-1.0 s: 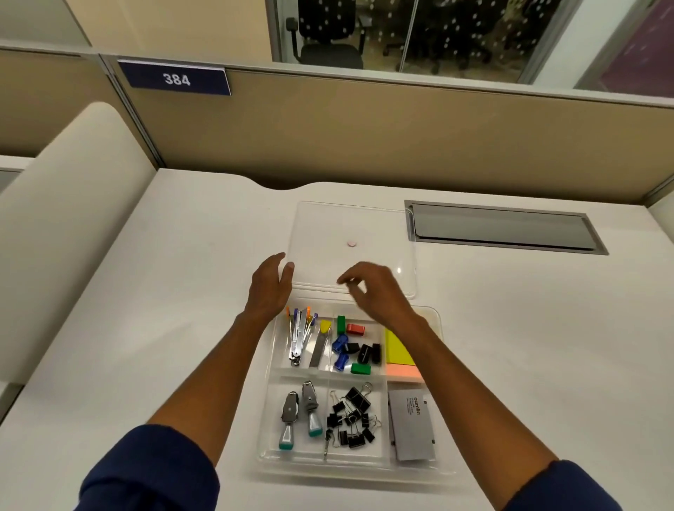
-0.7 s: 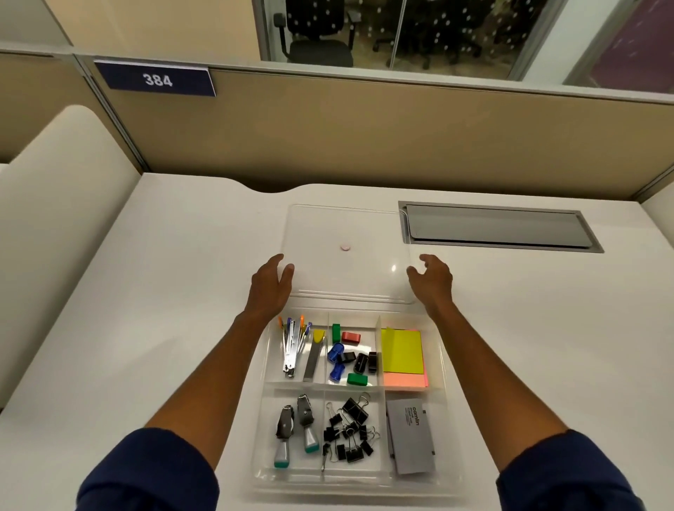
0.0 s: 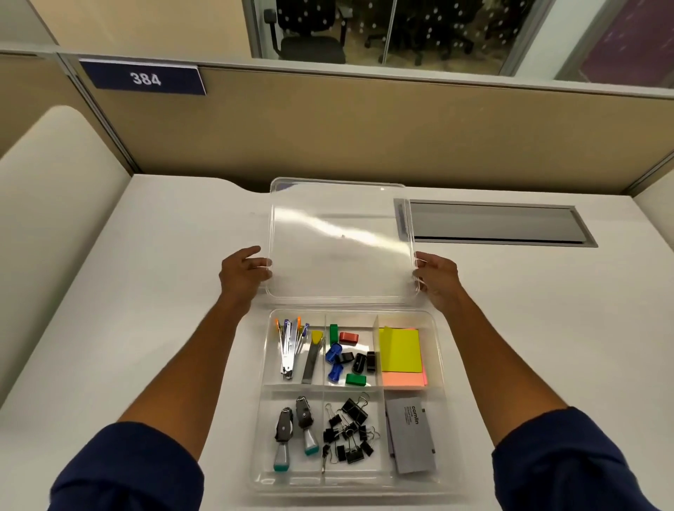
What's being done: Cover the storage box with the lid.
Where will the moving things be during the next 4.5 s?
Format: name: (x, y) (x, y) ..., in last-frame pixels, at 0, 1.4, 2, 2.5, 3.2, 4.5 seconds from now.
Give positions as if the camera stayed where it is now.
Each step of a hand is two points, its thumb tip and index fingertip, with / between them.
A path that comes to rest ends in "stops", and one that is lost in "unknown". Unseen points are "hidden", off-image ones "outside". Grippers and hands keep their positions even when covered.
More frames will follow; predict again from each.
clear plastic lid: (341, 240) (358, 407) (355, 400) (353, 389) (352, 389) (353, 406)
left hand: (268, 278)/(260, 254) (261, 373)/(258, 352) (268, 357)/(264, 336) (276, 304)/(276, 306) (278, 299)/(274, 309) (279, 403)/(251, 385)
right hand: (414, 279)/(412, 259) (450, 398)/(442, 373) (456, 388)/(441, 359) (432, 310)/(426, 318) (425, 308)/(421, 313) (438, 413)/(458, 392)

